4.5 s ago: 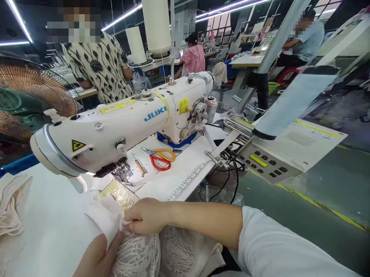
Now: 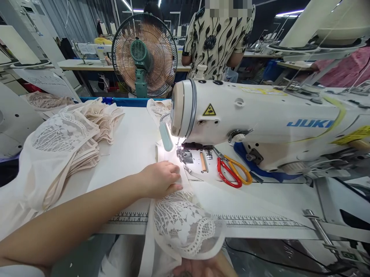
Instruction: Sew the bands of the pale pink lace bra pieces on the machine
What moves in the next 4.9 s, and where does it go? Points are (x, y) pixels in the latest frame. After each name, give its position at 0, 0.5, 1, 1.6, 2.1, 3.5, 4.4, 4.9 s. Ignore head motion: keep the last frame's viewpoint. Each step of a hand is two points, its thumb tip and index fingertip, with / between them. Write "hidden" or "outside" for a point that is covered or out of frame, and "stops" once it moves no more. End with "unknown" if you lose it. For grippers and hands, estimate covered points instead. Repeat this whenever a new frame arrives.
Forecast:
pale pink lace bra piece: (179, 227) (167, 216) (156, 199) (156, 189) (156, 188) (149, 157) (148, 165) (151, 186)
left hand: (180, 187)/(177, 182) (181, 181)/(174, 183) (181, 171)/(176, 172) (179, 171)/(176, 161) (163, 181)/(176, 165) (171, 176)/(180, 172) (160, 157)/(166, 161) (165, 165)/(167, 169)
right hand: (210, 268)/(170, 232) (193, 224)/(176, 202) (178, 193)/(168, 179) (173, 188)/(169, 175) (173, 218)/(164, 209) (185, 182)/(180, 169) (197, 211)/(187, 198) (162, 229)/(163, 190)

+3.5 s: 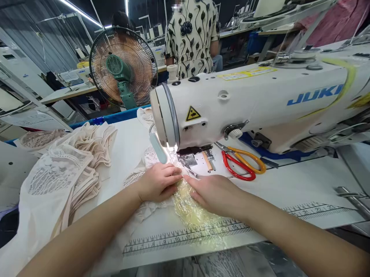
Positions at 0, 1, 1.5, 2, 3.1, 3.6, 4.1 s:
pale pink lace bra piece: (149, 173) (149, 182) (156, 208) (168, 202) (171, 196) (169, 190) (166, 183)
left hand: (176, 188)/(185, 181) (160, 170)/(167, 172) (166, 179)/(169, 183) (171, 175)/(169, 170) (172, 176)/(177, 170) (173, 164)/(173, 165) (160, 164)/(164, 168)
right hand: (193, 191)/(185, 176) (214, 222)/(200, 208) (178, 259)/(170, 211) (191, 209)/(188, 187) (191, 195)/(185, 178) (188, 194)/(185, 176) (194, 196)/(188, 180)

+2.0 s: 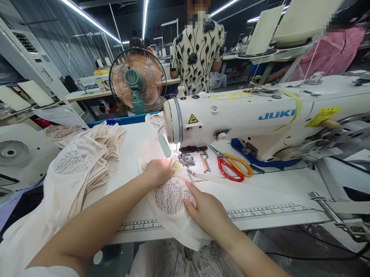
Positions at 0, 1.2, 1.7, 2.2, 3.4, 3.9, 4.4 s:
pale pink lace bra piece: (169, 192) (171, 189) (170, 184) (168, 176) (169, 169) (172, 168) (172, 166)
left hand: (173, 170)/(171, 167) (174, 172)/(178, 168) (175, 161)/(175, 164) (165, 161)/(167, 165) (160, 164)/(159, 148) (180, 205)/(176, 181) (177, 200)/(174, 173)
right hand: (188, 197)/(187, 182) (189, 187)/(184, 175) (186, 186)/(185, 173) (191, 188)/(187, 177) (185, 179)/(183, 166) (196, 198)/(191, 194) (201, 205)/(193, 200)

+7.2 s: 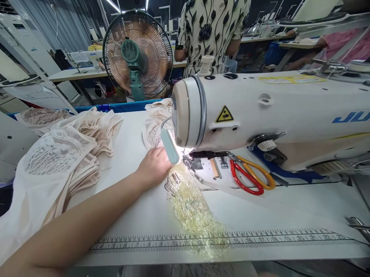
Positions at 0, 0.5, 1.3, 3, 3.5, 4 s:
pale pink lace bra piece: hidden outside outside (161, 227) (161, 227) (158, 260)
left hand: (170, 166)/(172, 162) (165, 148)/(163, 146) outside unknown

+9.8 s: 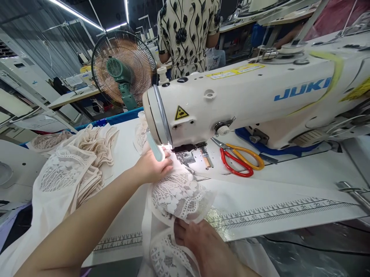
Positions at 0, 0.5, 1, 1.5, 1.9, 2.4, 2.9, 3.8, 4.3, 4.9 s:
pale pink lace bra piece: (171, 215) (163, 214) (160, 206) (159, 201) (152, 194) (155, 196) (154, 194) (148, 190) (145, 188) (142, 189)
left hand: (170, 167)/(171, 165) (181, 179)/(182, 175) (179, 174)/(180, 169) (177, 187)/(176, 163) (175, 199)/(186, 194) (187, 193)/(185, 181) (183, 199)/(187, 186) unknown
right hand: (189, 219)/(172, 211) (179, 209)/(163, 196) (174, 201)/(165, 186) (171, 208)/(157, 200) (205, 185)/(189, 181) (195, 190)/(191, 192) (195, 188)/(191, 192) (197, 186)/(187, 184) (196, 185)/(187, 184) (198, 189)/(189, 188)

